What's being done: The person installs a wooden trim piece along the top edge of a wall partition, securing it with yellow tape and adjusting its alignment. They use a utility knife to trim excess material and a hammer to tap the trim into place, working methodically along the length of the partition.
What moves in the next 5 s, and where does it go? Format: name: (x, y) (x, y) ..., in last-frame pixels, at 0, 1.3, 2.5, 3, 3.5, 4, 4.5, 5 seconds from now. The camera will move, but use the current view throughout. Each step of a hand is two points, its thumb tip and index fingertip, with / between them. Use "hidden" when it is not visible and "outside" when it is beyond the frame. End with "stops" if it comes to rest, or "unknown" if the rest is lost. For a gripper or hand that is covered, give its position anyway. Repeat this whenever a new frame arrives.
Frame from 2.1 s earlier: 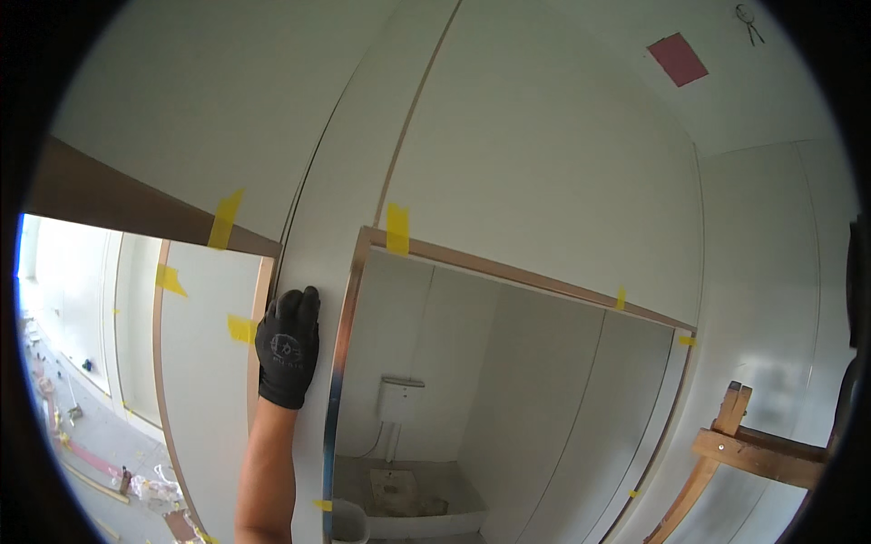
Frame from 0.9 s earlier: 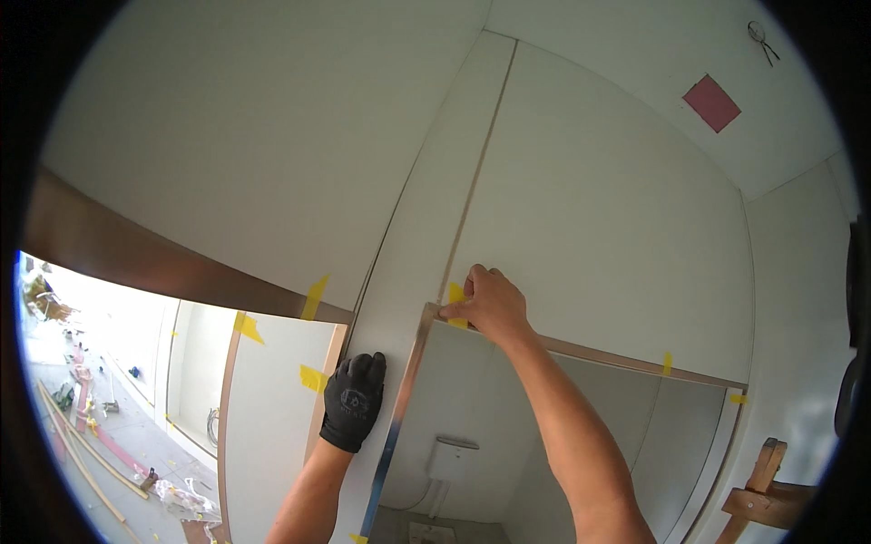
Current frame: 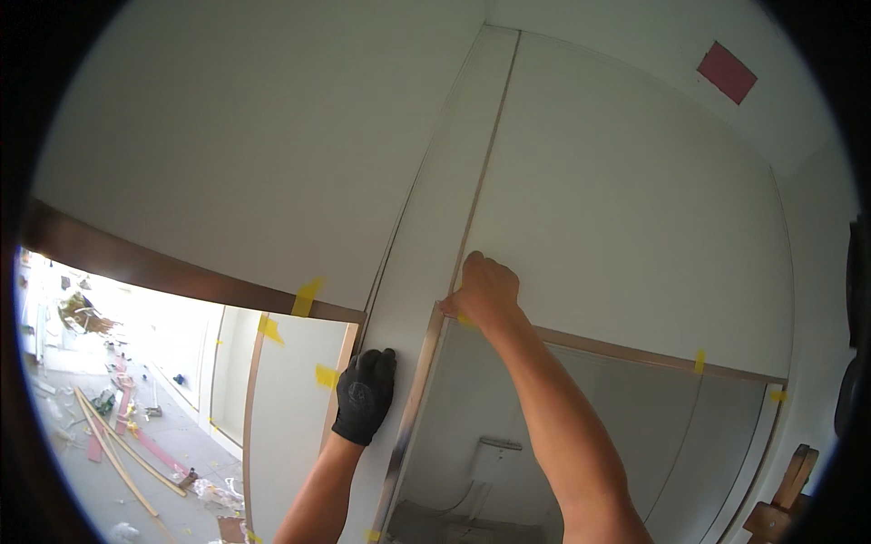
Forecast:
left hand: (388, 368)/(390, 353) (413, 360)/(408, 355) (416, 355)/(405, 342) (417, 361)/(410, 347) (426, 357)/(413, 349) (405, 315)/(409, 302) (397, 304)/(406, 299) (395, 301)/(404, 296)
right hand: (443, 309)/(472, 284) (421, 329)/(419, 331) (400, 328)/(403, 324) (408, 328)/(408, 329) (449, 351)/(456, 339) (397, 385)/(411, 379) (382, 403)/(409, 378) (373, 404)/(407, 376)

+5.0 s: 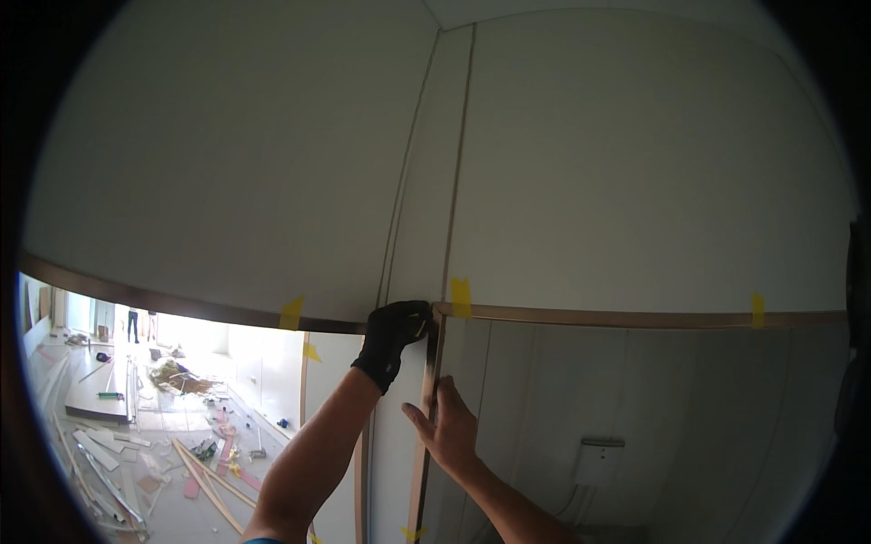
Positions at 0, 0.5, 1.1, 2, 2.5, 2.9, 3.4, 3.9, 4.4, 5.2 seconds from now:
left hand: (415, 311)/(425, 305) (422, 312)/(430, 305) (420, 311)/(426, 309) (415, 303)/(422, 304) (417, 305)/(424, 307) (413, 304)/(421, 307) (413, 313)/(423, 311) (411, 320)/(419, 314) (414, 338)/(420, 326) (419, 346)/(425, 330)
right hand: (405, 409)/(440, 381) (417, 403)/(442, 383) (421, 381)/(444, 380) (418, 398)/(418, 400) (415, 397)/(417, 400) (422, 394)/(417, 396) (423, 356)/(420, 358) (434, 364)/(422, 361) (448, 365)/(442, 367) (463, 303)/(485, 276)

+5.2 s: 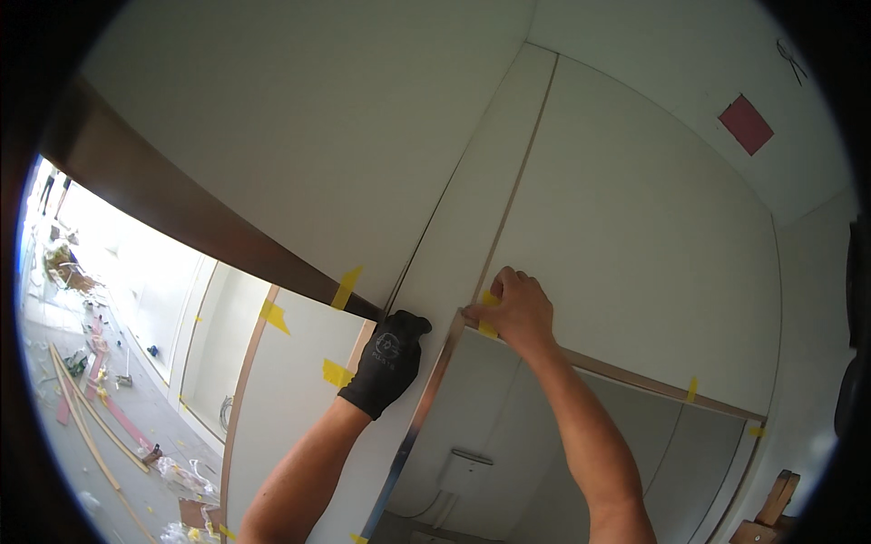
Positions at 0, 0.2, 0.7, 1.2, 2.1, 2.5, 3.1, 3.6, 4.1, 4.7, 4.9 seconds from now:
small piece of yellow tape: hidden hidden hidden hidden hidden hidden hidden (362, 485) (408, 514) (460, 539) outside
left hand: (410, 343)/(425, 329) (410, 346)/(427, 330) (411, 345)/(427, 332) (407, 340)/(424, 325) (400, 341)/(418, 328) (394, 340)/(412, 329) (386, 344)/(405, 335) (369, 487)/(362, 456) (393, 528)/(390, 502) (368, 243)/(377, 289) (383, 252)/(401, 271)
right hand: (470, 313)/(500, 296) (474, 314)/(498, 295) (467, 314)/(490, 293) (468, 305)/(487, 289) (370, 483)/(404, 478) (413, 489)/(419, 482) (464, 468)/(468, 453) (415, 492)/(424, 458) (398, 538)/(405, 524) outside/(463, 538) outside

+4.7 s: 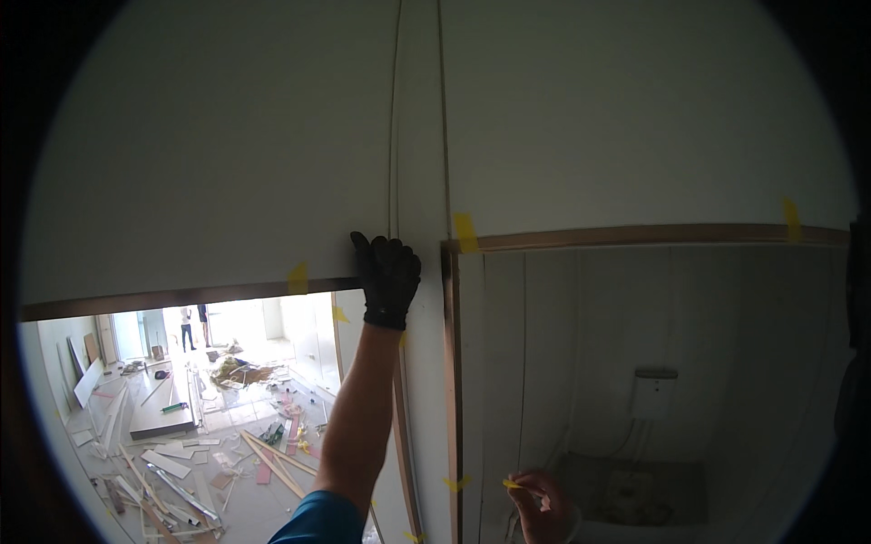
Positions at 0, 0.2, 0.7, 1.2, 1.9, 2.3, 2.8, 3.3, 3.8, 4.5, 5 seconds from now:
small piece of yellow tape: (510, 483) (533, 497) (578, 474) (537, 477) hidden hidden hidden hidden hidden hidden hidden
left hand: (355, 235)/(376, 263) (366, 234)/(393, 239) (421, 238)/(399, 209) (441, 353)/(422, 319) (526, 492)/(543, 472) (428, 361)/(435, 357) (441, 252)/(455, 250) (446, 247)/(461, 251) (451, 292)/(460, 296) outside/(610, 537) outside
right hand: (509, 491)/(516, 481) (536, 502)/(543, 497) (571, 481)/(579, 471) (533, 483)/(543, 473) (544, 497)/(550, 486) (596, 487)/(597, 485) (602, 481)/(603, 480) (603, 478)/(607, 476) (625, 502)/(627, 499) outside outside

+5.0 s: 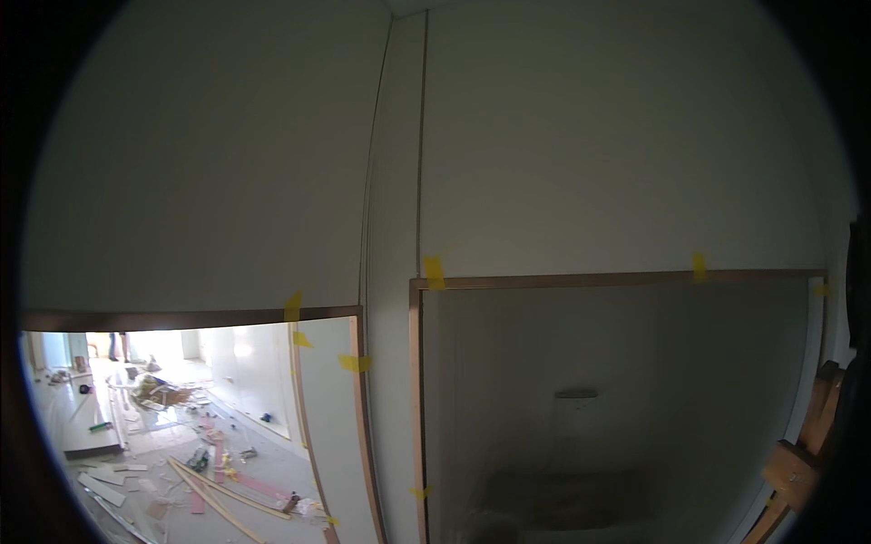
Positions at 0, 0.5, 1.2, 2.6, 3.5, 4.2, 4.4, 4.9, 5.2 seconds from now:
left hand: outside/(608, 534) outside outside outside outside unknown

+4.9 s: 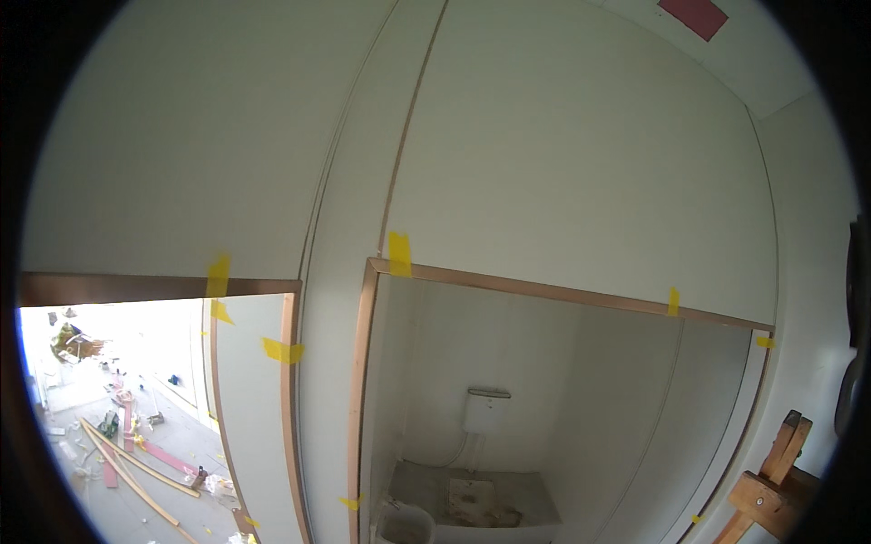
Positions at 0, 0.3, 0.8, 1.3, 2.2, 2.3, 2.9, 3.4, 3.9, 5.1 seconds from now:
black work glove with yellow cuff edge: hidden (559, 523) (387, 316) (382, 315) (413, 390) (414, 379) (414, 388) (494, 379) (388, 333) (408, 347)
left hand: outside (451, 469)/(474, 448) (325, 295)/(338, 281) (330, 299)/(341, 285) (319, 296)/(332, 284) (319, 297)/(332, 284) (314, 296)/(327, 284) stops
right hand: outside (558, 518)/(564, 504) (395, 299)/(399, 289) (389, 296)/(388, 283) (418, 350)/(410, 335) (421, 336)/(410, 327) (421, 337)/(418, 328) (494, 381)/(516, 363) (405, 317)/(415, 309) (415, 347)/(422, 326)

